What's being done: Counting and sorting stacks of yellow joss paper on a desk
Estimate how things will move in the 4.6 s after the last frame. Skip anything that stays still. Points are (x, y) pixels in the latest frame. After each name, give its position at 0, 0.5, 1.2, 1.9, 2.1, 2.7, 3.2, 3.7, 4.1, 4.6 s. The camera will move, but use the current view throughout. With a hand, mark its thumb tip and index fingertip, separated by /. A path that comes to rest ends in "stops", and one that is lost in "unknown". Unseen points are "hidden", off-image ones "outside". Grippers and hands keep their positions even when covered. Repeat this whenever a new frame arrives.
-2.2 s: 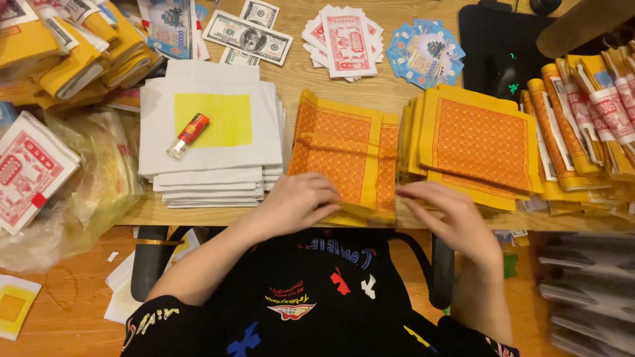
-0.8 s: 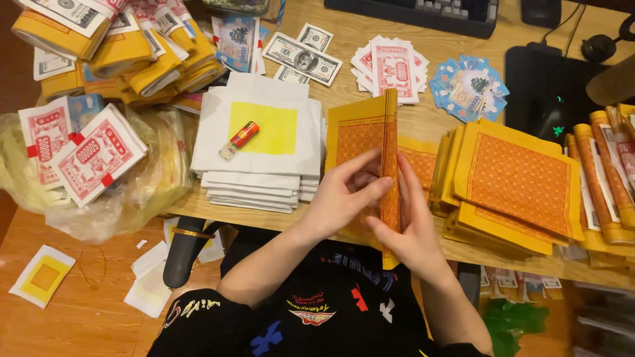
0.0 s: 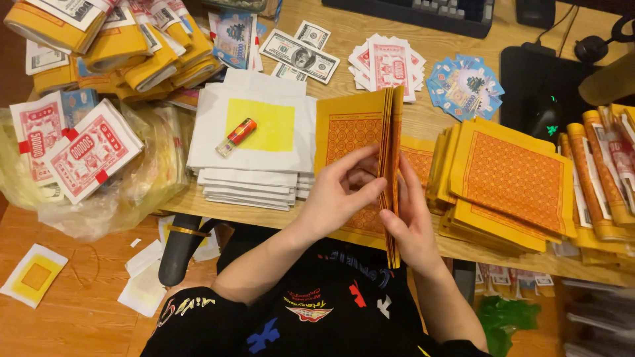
sheaf of yellow joss paper: (394, 174) (390, 173) (411, 183) (519, 185) (519, 183) (521, 172) (521, 172) hidden hidden hidden
sheaf of yellow joss paper: (351, 149) (348, 149) (357, 168) (328, 157) (331, 157) (423, 192) (529, 167) (511, 176) stops
sheaf of yellow joss paper: hidden hidden hidden (393, 184) (393, 184) (393, 184) (393, 184) (393, 184) (396, 177) (424, 183)
left hand: (384, 185)/(378, 145) (386, 187)/(378, 147) (366, 185)/(372, 150) (329, 157)/(322, 122) (333, 159)/(327, 122) (422, 239)/(457, 232) (368, 249)/(384, 208) (361, 231)/(374, 219) (375, 224)/(379, 219) (360, 186)/(339, 129)
right hand: (383, 209)/(404, 154) (375, 210)/(400, 154) (445, 205)/(452, 171) (570, 199)/(576, 178) (566, 197)/(575, 177) (477, 211)/(483, 189) (577, 208)/(598, 202) (588, 216)/(595, 203) (437, 228)/(421, 199) (447, 208)/(470, 193)

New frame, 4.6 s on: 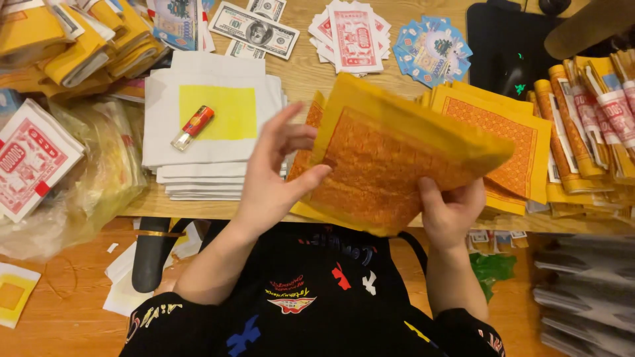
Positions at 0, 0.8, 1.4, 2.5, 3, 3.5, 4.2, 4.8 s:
sheaf of yellow joss paper: (397, 159) (407, 122) (388, 136) (381, 155) stops
left hand: (330, 169)/(301, 109) (376, 164)/(379, 125) (373, 164)/(380, 141) (385, 187)/(370, 113) (379, 186)/(367, 114) (370, 182)/(365, 115) stops
right hand: (423, 181)/(445, 164) (350, 189)/(387, 145) (344, 206)/(409, 140) (389, 168)/(399, 183) (385, 172)/(380, 154) (385, 175)/(378, 149) (383, 176)/(379, 150) (381, 172)/(389, 149)

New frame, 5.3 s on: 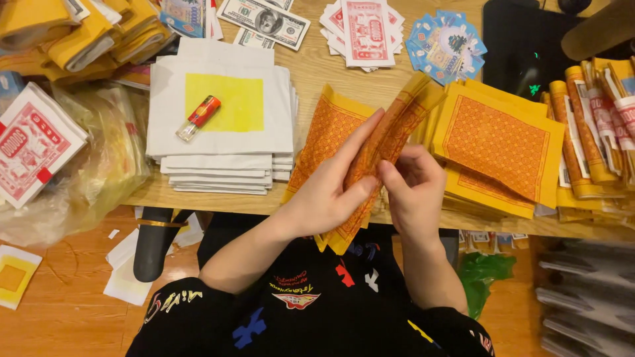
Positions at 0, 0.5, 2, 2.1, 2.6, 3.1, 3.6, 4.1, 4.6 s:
yellow binding strap: hidden hidden hidden hidden hidden hidden (370, 222) (240, 233) (122, 281)
sheaf of yellow joss paper: (389, 149) (547, 124) hidden hidden hidden hidden hidden hidden hidden
sheaf of yellow joss paper: (359, 169) (343, 113) (526, 135) (517, 142) (544, 153) stops
sheaf of yellow joss paper: (327, 139) (327, 139) (327, 139) (327, 139) (327, 139) (338, 149) (371, 124) (488, 98) (447, 147)
left hand: (374, 179)/(379, 114) (294, 134)/(301, 92) (367, 230)/(386, 196) (346, 227)/(367, 200) (344, 215)/(347, 210) (351, 217)/(348, 213) (352, 218)/(355, 214) (220, 269)/(232, 267) (127, 266)/(136, 262)
right hand: (383, 162)/(389, 155) (609, 135)/(605, 144) (579, 173)/(583, 154) (568, 181)/(572, 163) (482, 190)/(471, 179) (375, 165)/(381, 165) (408, 137)/(416, 142) (522, 136)/(509, 95) (483, 158)/(486, 112)

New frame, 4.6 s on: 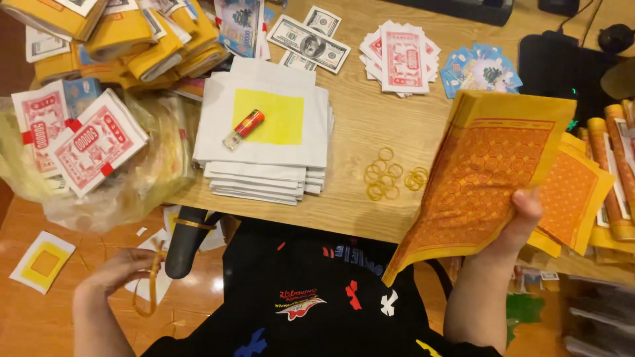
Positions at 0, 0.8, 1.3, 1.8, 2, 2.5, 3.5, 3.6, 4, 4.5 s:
sheaf of yellow joss paper: (486, 178) (388, 186) (423, 149) (425, 169) (426, 169) (426, 169) (440, 187) (503, 199) (544, 193) (543, 184)
sheaf of yellow joss paper: hidden hidden hidden hidden hidden hidden (404, 165) (412, 165) (361, 138) (433, 162)
left hand: (157, 264)/(165, 261) (340, 234)/(342, 169) (392, 193)/(396, 129) (426, 204)/(420, 134) (425, 205)/(418, 132) (424, 207)/(419, 132) (387, 180)/(391, 139) (370, 169)/(376, 136) (318, 144)/(327, 120) (394, 225)/(411, 173)
right hand: (517, 191)/(522, 147) (435, 187)/(441, 157) (382, 215)/(401, 180) (421, 177)/(430, 169) (420, 172)/(429, 160) (423, 177)/(428, 152) (461, 186)/(471, 179) (534, 191)/(540, 182) (604, 187)/(606, 176) outside/(598, 180)

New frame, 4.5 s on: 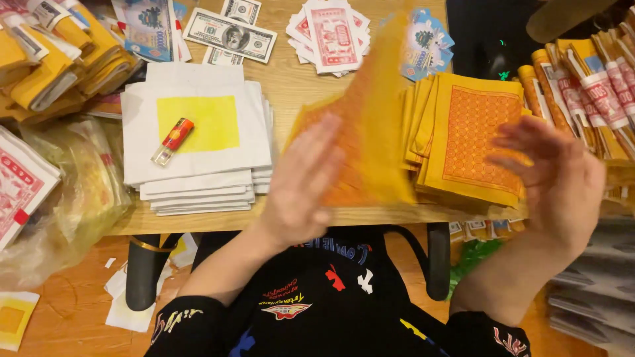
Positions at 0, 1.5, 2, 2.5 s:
sheaf of yellow joss paper: (357, 139) hidden (468, 125) (468, 125)
left hand: (330, 212)/(338, 153) (120, 135)/(47, 96) (183, 146)/(168, 123) (85, 122)/(87, 118)

